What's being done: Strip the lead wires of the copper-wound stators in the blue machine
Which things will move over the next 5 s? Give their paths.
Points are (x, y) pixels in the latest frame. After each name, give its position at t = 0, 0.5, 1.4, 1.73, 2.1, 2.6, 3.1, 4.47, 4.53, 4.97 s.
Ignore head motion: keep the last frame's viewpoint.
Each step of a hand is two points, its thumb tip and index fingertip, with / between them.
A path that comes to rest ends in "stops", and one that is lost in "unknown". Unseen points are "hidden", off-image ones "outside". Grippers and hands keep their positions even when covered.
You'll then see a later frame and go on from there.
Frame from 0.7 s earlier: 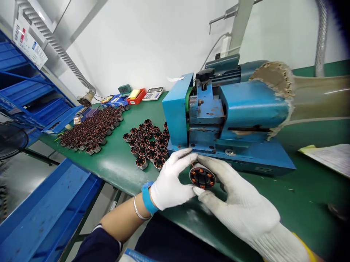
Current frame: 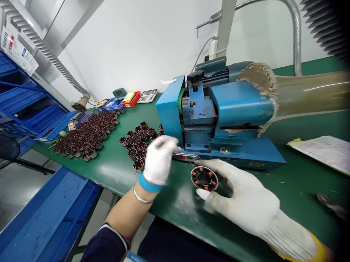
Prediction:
copper-wound stator: (204, 178) (239, 153) (227, 159) (211, 155) (203, 153) (206, 157) (214, 158) (210, 156) (208, 157) (207, 157)
left hand: (178, 142)/(176, 146) (243, 176)/(235, 147) (248, 183)/(227, 145) (235, 175)/(216, 142) (220, 170)/(212, 142) (216, 173)/(215, 147) (222, 168)/(214, 144) (226, 170)/(211, 142) (222, 170)/(211, 139) (221, 176)/(212, 148)
right hand: (200, 182)/(195, 162) (221, 151)/(232, 143) (214, 161)/(222, 144) (208, 173)/(213, 142) (205, 167)/(214, 140) (218, 159)/(217, 149) (245, 145)/(241, 141) (211, 166)/(217, 145) (216, 164)/(216, 145) (254, 151)/(244, 139)

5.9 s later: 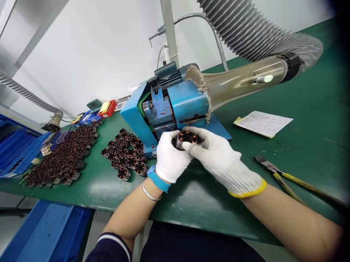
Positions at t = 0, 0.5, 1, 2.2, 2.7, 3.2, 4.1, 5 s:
copper-wound stator: (186, 140) (194, 135) (191, 134) (165, 149) (168, 152) (179, 152) (192, 133) (144, 186)
left hand: (194, 146)/(178, 133) (197, 143)/(185, 130) (196, 141)/(186, 129) (177, 160)/(164, 143) (178, 158)/(166, 143) (189, 154)/(172, 141) (195, 138)/(187, 128) (159, 196)/(146, 176)
right hand: (180, 144)/(180, 129) (188, 140)/(188, 126) (185, 138)/(187, 125) (188, 153)/(183, 134) (182, 146)/(181, 138) (194, 134)/(192, 134) (194, 130)/(184, 127) unknown

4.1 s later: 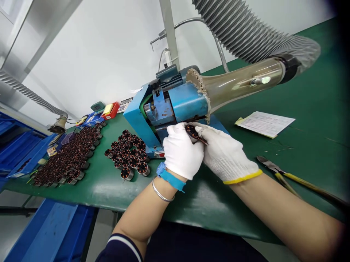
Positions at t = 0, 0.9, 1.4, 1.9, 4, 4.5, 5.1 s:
copper-wound stator: (193, 133) (149, 185) (83, 177) stops
copper-wound stator: (126, 173) (126, 173) (126, 173) (156, 195) (179, 149) (175, 150) (186, 146)
left hand: (196, 138)/(188, 128) (161, 195)/(148, 176) (124, 188)/(109, 175) (168, 214)/(158, 184) (192, 160)/(181, 134) (185, 158)/(177, 138) (194, 152)/(180, 139)

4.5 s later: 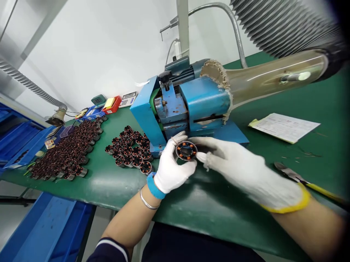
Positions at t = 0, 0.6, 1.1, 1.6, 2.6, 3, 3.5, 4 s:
copper-wound stator: (186, 151) (198, 147) (209, 135) (183, 152) (181, 154) (185, 155) (193, 159) (197, 164)
left hand: (195, 160)/(188, 137) (206, 154)/(191, 138) (214, 140)/(200, 127) (204, 160)/(181, 142) (189, 166)/(180, 147) (194, 165)/(182, 147) (200, 163)/(187, 154) (202, 167)/(192, 157)
right hand: (198, 150)/(192, 143) (194, 150)/(194, 133) (201, 139)/(199, 124) (194, 165)/(189, 136) (219, 145)/(211, 127) (223, 144)/(213, 122) (215, 133)/(207, 138) (233, 124)/(229, 129)

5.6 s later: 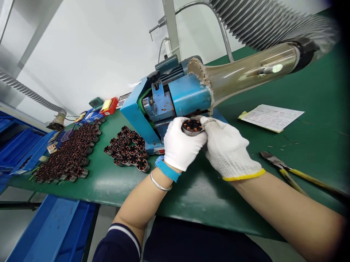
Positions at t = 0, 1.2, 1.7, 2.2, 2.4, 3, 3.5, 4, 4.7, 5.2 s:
copper-wound stator: (192, 127) (94, 175) (89, 164) stops
copper-wound stator: (108, 150) (108, 150) (106, 157) (174, 154) (187, 141) (192, 126) (176, 150) (173, 148) (179, 151) (184, 153)
left hand: (205, 132)/(192, 124) (103, 174)/(85, 169) (111, 153)/(109, 154) (187, 160)/(173, 144) (196, 147)/(186, 131) (200, 129)/(189, 121) (199, 156)/(178, 143) (179, 168)/(179, 137) (195, 165)/(187, 144) (196, 163)/(179, 145)

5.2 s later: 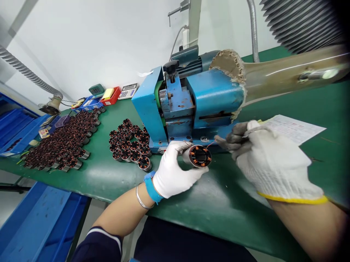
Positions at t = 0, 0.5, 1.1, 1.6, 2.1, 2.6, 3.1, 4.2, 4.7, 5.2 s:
copper-wound stator: (199, 156) (199, 148) (217, 131) (186, 146) (190, 147) (190, 148) (190, 148) (187, 145) (188, 145) (184, 146)
left hand: (208, 168)/(191, 147) (205, 157)/(189, 138) (211, 139)/(202, 125) (207, 160)/(187, 136) (206, 167)/(191, 133) (204, 162)/(193, 138) (205, 162)/(193, 139) (209, 155)/(189, 135) (205, 156)/(188, 134) (196, 155)/(181, 137)

